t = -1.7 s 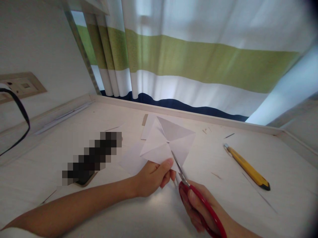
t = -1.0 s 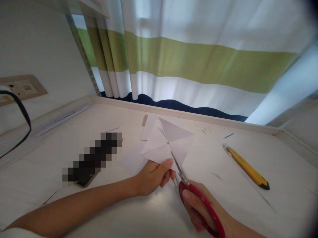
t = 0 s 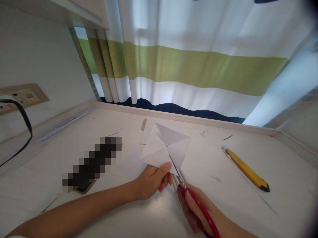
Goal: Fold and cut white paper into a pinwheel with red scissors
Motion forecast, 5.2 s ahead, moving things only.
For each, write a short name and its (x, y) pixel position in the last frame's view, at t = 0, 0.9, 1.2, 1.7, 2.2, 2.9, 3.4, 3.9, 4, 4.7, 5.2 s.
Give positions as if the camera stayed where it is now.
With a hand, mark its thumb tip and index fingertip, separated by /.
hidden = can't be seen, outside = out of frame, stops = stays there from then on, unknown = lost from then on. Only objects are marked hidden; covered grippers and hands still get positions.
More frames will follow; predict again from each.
creased white paper square: (166, 146) (167, 148) (167, 149) (167, 149) (167, 149) (168, 150) (168, 150) (166, 145) (162, 141) (175, 176) (175, 176)
red-handled scissors: (185, 190) (186, 190) (186, 190) (186, 190) (186, 190) (186, 190) (186, 191) (187, 192) (186, 192) (215, 155) (200, 163)
left hand: (171, 162)/(170, 187) (171, 165)/(170, 189) (172, 165)/(170, 189) (172, 165)/(169, 190) (171, 165)/(169, 191) (172, 165)/(168, 191) (172, 165)/(169, 191) (171, 161)/(165, 187) (168, 156)/(164, 182) (166, 188)/(157, 189) (162, 187)/(156, 186)
right hand: (182, 191)/(181, 206) (182, 192)/(185, 212) (182, 192)/(186, 212) (183, 191)/(182, 207) (185, 191)/(182, 207) (182, 193)/(184, 209) (182, 192)/(185, 213) (180, 195)/(185, 213) (176, 196)/(181, 209) (201, 162)/(206, 165) (191, 176)/(199, 176)

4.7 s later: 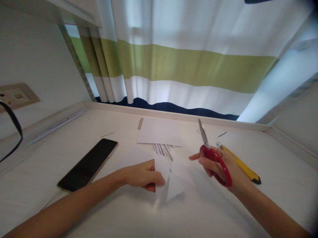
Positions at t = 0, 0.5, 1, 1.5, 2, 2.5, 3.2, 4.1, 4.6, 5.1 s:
creased white paper square: (170, 173) (171, 173) (175, 154) (171, 160) (171, 160) (153, 132) (155, 137) stops
red-handled scissors: (209, 151) (195, 159) (204, 155) (202, 170) (200, 167) (187, 169) (182, 180) (183, 180) stops
left hand: (162, 185)/(153, 186) (158, 184)/(152, 184) (156, 177)/(152, 191) (181, 187)/(181, 209) (176, 179)/(165, 203) (161, 145)/(161, 170) (164, 152)/(164, 175) stops
right hand: (195, 158)/(201, 161) (187, 172)/(194, 172) (190, 168)/(197, 164) (183, 179)/(192, 178) (181, 177)/(190, 177) (184, 175)/(179, 184) (180, 184)/(175, 197) (181, 183)/(177, 196) stops

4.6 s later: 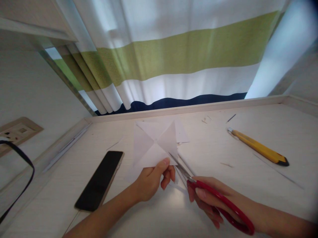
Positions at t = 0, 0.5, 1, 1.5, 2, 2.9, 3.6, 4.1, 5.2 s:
right hand: (192, 189)/(191, 203) (194, 190)/(193, 205) (194, 189)/(193, 205) (194, 188)/(192, 203) (193, 189)/(195, 205) (194, 188)/(194, 203) (193, 188)/(207, 208) stops

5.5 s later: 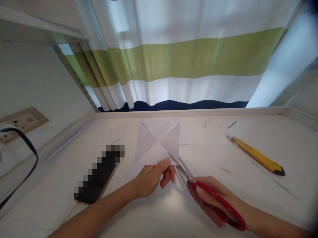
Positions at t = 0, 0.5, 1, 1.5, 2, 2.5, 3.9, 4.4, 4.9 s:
creased white paper square: (158, 141) (160, 143) (161, 142) (160, 144) (164, 145) (164, 146) (165, 149) stops
left hand: (170, 156)/(171, 183) (172, 158)/(173, 186) (172, 158)/(172, 186) (171, 158)/(172, 187) (174, 162)/(173, 189) (174, 161)/(174, 190) (175, 168)/(175, 196) (175, 167)/(175, 196) (178, 168)/(176, 199)
right hand: (192, 187)/(200, 204) (193, 188)/(193, 203) (190, 187)/(200, 202) (192, 188)/(190, 198) (190, 188)/(190, 202) (191, 190)/(194, 206) (191, 192)/(196, 207) (192, 192)/(191, 202) (192, 191)/(192, 205)

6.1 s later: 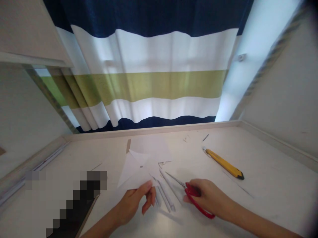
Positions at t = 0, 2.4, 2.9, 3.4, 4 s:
creased white paper square: (138, 169) hidden (124, 198) (124, 216) (124, 216)
red-handled scissors: (187, 189) (170, 181) stops
right hand: (185, 196)/(194, 197) (164, 171)/(164, 171) (156, 168)/(157, 168) (155, 170)/(155, 166) (154, 169)/(154, 164)

